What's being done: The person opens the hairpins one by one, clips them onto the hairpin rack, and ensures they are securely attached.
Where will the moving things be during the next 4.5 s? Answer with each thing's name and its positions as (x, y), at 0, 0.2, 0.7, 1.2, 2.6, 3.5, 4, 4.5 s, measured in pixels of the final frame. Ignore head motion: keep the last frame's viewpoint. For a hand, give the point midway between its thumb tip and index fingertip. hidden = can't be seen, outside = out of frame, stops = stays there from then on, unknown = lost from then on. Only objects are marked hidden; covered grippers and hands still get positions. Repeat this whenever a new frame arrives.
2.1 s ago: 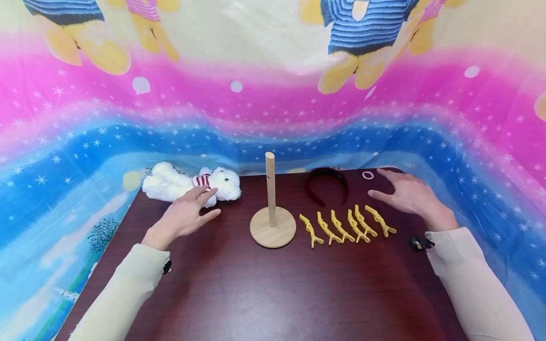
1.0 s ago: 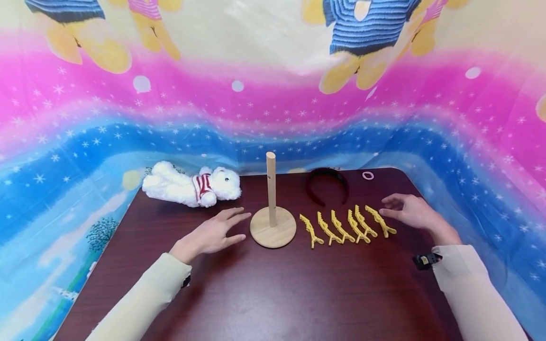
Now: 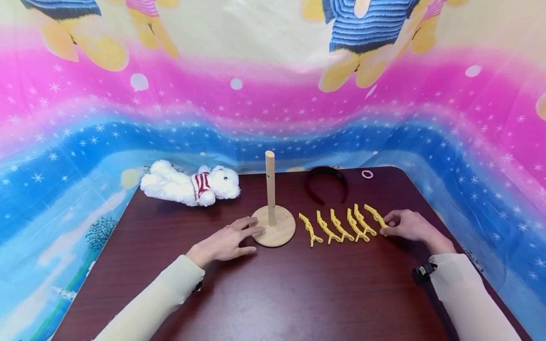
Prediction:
yellow hair clip: (378, 218) (378, 218) (378, 217) (381, 214) (343, 203) (311, 209) (298, 212) (288, 213)
right hand: (386, 228) (386, 230) (388, 231) (391, 226) (356, 212) (324, 218) (314, 221) (303, 221)

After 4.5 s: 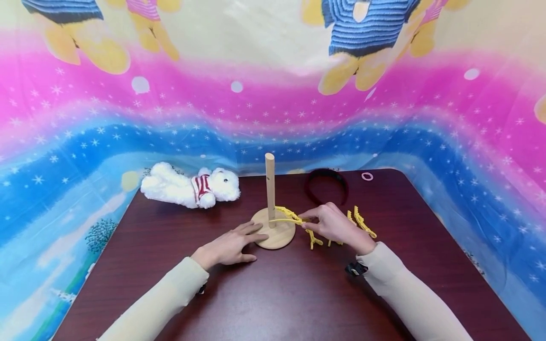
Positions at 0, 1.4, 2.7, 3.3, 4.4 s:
yellow hair clip: (288, 215) (276, 212) stops
right hand: (303, 223) (287, 221) (288, 221) (294, 219) (323, 217)

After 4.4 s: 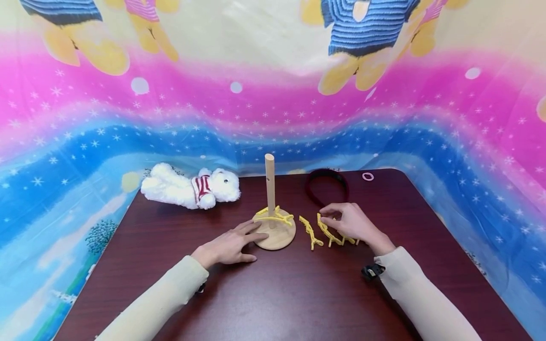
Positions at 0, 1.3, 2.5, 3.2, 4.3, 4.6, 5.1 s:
yellow hair clip: (363, 223) (363, 223) (363, 221) (367, 216) (333, 208) (320, 207) (305, 210)
right hand: (324, 218) (366, 225) (374, 235) (378, 224) (347, 216) (336, 216) (323, 217)

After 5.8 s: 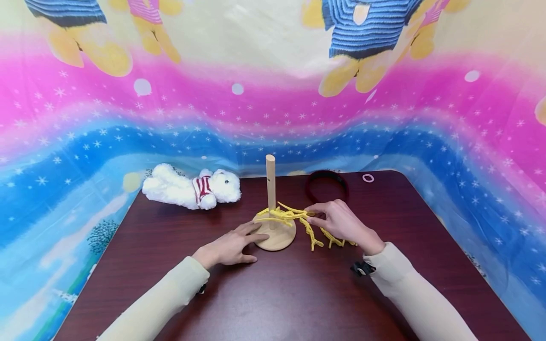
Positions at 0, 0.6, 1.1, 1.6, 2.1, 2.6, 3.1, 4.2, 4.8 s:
yellow hair clip: (290, 212) (279, 209) stops
right hand: (308, 218) (296, 213) (292, 212) (291, 213) (292, 211) (294, 211) (309, 212) (352, 222) (360, 234)

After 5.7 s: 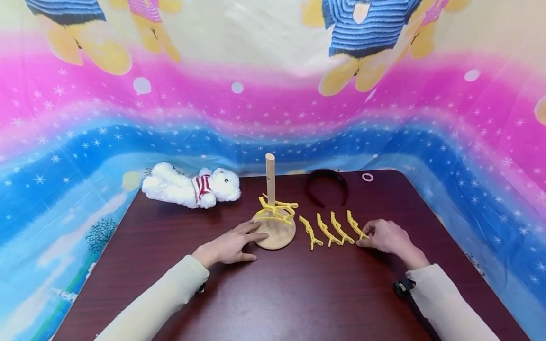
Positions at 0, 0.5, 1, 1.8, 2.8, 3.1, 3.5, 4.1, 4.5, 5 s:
yellow hair clip: (356, 225) (357, 224) (360, 218) (341, 206) (309, 200) (299, 202) (286, 203) (277, 202) stops
right hand: (364, 242) (369, 240) (370, 228) (355, 215) (327, 209) (319, 209) (306, 209) (296, 205) (291, 204) (291, 203)

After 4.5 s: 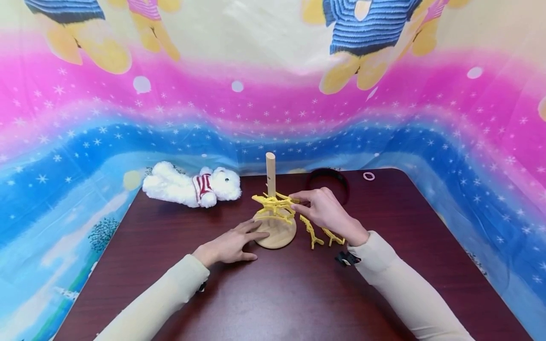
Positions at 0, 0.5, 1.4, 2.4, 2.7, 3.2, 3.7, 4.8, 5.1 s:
right hand: (292, 203) (292, 202) (296, 203) (331, 215) (342, 221) (347, 232) (349, 234) (357, 235) (360, 230)

